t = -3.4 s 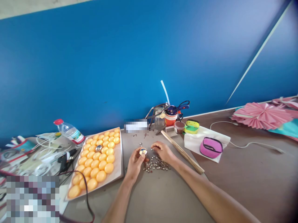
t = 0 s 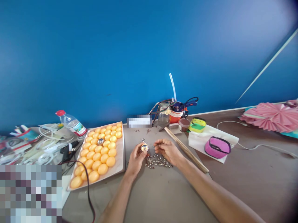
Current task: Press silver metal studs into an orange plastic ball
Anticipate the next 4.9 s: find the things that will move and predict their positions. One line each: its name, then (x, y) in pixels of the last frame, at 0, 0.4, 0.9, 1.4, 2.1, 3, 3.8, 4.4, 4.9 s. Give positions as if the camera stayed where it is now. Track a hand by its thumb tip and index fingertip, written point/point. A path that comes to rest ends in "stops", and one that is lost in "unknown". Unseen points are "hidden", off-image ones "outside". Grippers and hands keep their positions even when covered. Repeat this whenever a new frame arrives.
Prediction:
orange ball with silver studs: (145, 148) (144, 148) (142, 146) (143, 147) (148, 150) (149, 153) (146, 149) stops
silver metal stud: (155, 144) (154, 146) (154, 146) (153, 147) (151, 149) hidden hidden hidden hidden
left hand: (146, 151)/(145, 144) (145, 149)/(144, 142) (142, 148)/(141, 140) (143, 149)/(144, 144) (150, 153)/(147, 146) (151, 157)/(149, 148) (148, 152)/(145, 145) stops
right hand: (157, 145)/(157, 143) (156, 143)/(156, 145) (154, 147)/(156, 147) (154, 147)/(155, 147) (153, 150)/(153, 151) (152, 152)/(155, 153) (156, 146)/(155, 147) (156, 152)/(156, 156) (157, 143)/(158, 146)

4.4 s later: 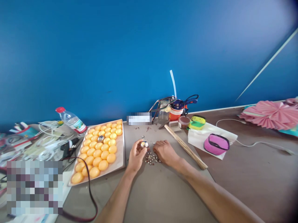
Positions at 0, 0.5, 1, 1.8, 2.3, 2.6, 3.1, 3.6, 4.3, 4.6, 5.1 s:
orange ball with silver studs: (144, 145) (144, 145) (145, 145) (148, 147) (148, 148) (149, 148) (150, 149) (150, 150) (144, 144) stops
silver metal stud: hidden (157, 141) (154, 143) (152, 146) (153, 147) (152, 147) hidden hidden hidden hidden hidden
left hand: (146, 148)/(144, 141) (146, 147)/(144, 141) (147, 148)/(145, 142) (150, 152)/(147, 144) (151, 151)/(148, 144) (150, 152)/(148, 144) (151, 154)/(149, 145) (151, 154)/(149, 145) (142, 146)/(143, 140) (140, 145)/(140, 137) (138, 143)/(141, 141)
right hand: (156, 149)/(156, 153) (157, 140)/(158, 143) (156, 143)/(156, 142) (153, 148)/(154, 146) (153, 148)/(155, 148) (153, 148)/(155, 149) (155, 150)/(156, 151) (155, 150)/(155, 151) (156, 148)/(154, 147) (155, 152)/(154, 152) (158, 143)/(156, 145)

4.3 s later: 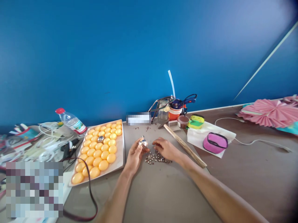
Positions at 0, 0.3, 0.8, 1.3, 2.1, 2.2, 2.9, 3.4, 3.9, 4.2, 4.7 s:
left hand: (141, 146)/(143, 139) (139, 144)/(140, 137) (138, 143)/(141, 140) (140, 144)/(141, 138) (144, 146)/(143, 138) (145, 147)/(144, 139) (147, 148)/(146, 140) stops
right hand: (156, 147)/(153, 146) (154, 151)/(153, 152) (157, 143)/(155, 144) (158, 137)/(159, 140) (153, 145)/(153, 143) (152, 145)/(153, 145) (152, 147)/(152, 148) stops

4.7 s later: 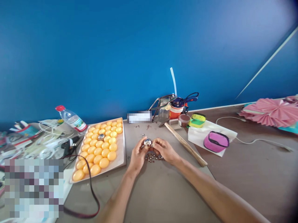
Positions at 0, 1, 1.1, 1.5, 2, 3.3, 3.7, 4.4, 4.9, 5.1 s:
orange ball with silver studs: (148, 142) (148, 143) (148, 143) (145, 142) (142, 142) (141, 141) (143, 143) (145, 142) (147, 144) (148, 143)
right hand: (152, 143)/(154, 147) (153, 143)/(155, 145) (155, 141)/(156, 144) (158, 141)/(158, 141) (154, 151)/(153, 150) (157, 147)/(158, 146) (155, 141)/(156, 142) (153, 144)/(154, 144) stops

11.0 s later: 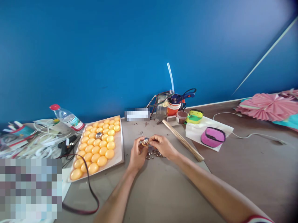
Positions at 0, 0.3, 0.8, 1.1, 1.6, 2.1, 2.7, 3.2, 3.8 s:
right hand: (150, 142)/(149, 144) (150, 143)/(150, 144) (151, 144)/(152, 144) (152, 141)/(152, 142) (155, 149)/(154, 152) (153, 141)/(153, 144) (150, 143)/(149, 143) stops

